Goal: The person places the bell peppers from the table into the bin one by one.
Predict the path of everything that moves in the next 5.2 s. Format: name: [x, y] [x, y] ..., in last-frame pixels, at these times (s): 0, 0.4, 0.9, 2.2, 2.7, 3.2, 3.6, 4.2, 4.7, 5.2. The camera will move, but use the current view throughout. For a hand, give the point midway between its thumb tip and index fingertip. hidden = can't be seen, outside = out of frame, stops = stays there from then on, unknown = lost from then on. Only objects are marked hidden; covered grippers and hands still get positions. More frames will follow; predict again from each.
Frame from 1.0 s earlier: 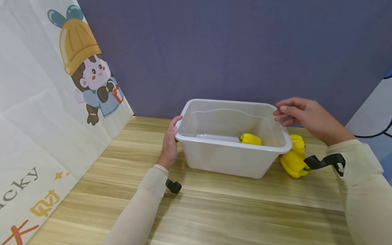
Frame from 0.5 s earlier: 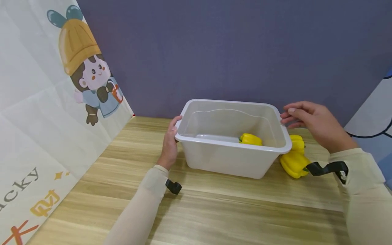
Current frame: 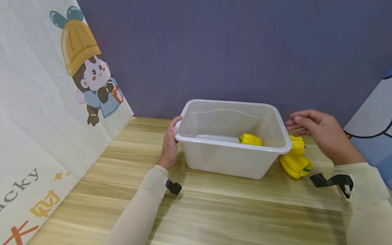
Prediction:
yellow bell pepper: [296, 165] [296, 165] [296, 165] [296, 165] [296, 165] [296, 165] [296, 165] [296, 165] [297, 154] [297, 153]
right hand: [297, 118] [301, 124] [303, 129] [305, 140] [308, 140] [310, 143] [308, 141] [308, 150] [306, 151] [302, 156]

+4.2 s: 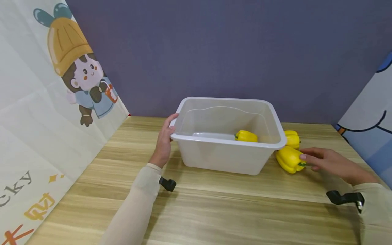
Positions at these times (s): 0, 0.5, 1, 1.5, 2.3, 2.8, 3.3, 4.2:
right hand: [305, 154] [303, 155] [298, 160] [299, 159] [301, 157] stops

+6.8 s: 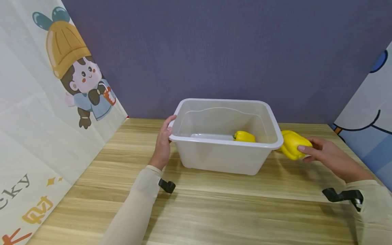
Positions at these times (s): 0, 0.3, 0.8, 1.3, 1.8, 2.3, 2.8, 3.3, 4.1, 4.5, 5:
yellow bell pepper: [296, 146] [296, 145] [297, 143] [298, 141] [299, 140] [300, 138] [302, 134] [305, 129] [306, 136] [304, 135] [302, 130]
right hand: [303, 145] [303, 144] [304, 142] [305, 141] [306, 139] [308, 138] [310, 135] [314, 132] [316, 137] [314, 137] [312, 131]

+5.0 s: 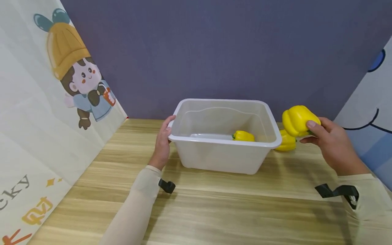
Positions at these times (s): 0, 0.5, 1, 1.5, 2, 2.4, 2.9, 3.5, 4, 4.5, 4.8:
yellow bell pepper: [300, 121] [296, 113] [290, 111] [284, 110] [278, 108] [274, 106] [269, 103] [264, 104] [261, 100] [256, 100] [251, 98]
right hand: [310, 122] [304, 114] [299, 111] [292, 109] [286, 107] [282, 104] [278, 100] [272, 100] [267, 97] [261, 97] [256, 94]

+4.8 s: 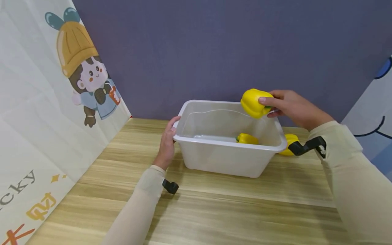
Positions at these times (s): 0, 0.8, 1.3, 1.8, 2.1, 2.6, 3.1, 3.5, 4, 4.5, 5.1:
yellow bell pepper: [257, 103] [248, 100] [237, 104] [233, 104] [230, 103] [230, 101] [228, 105] [226, 108] [225, 110] [227, 107] [225, 112]
right hand: [262, 100] [252, 97] [241, 101] [237, 101] [234, 101] [233, 99] [231, 102] [230, 105] [229, 106] [230, 103] [229, 108]

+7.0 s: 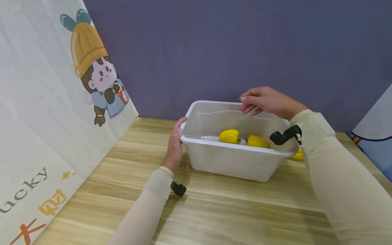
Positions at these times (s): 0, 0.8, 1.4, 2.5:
right hand: [243, 100] [256, 102] [263, 104] [282, 98]

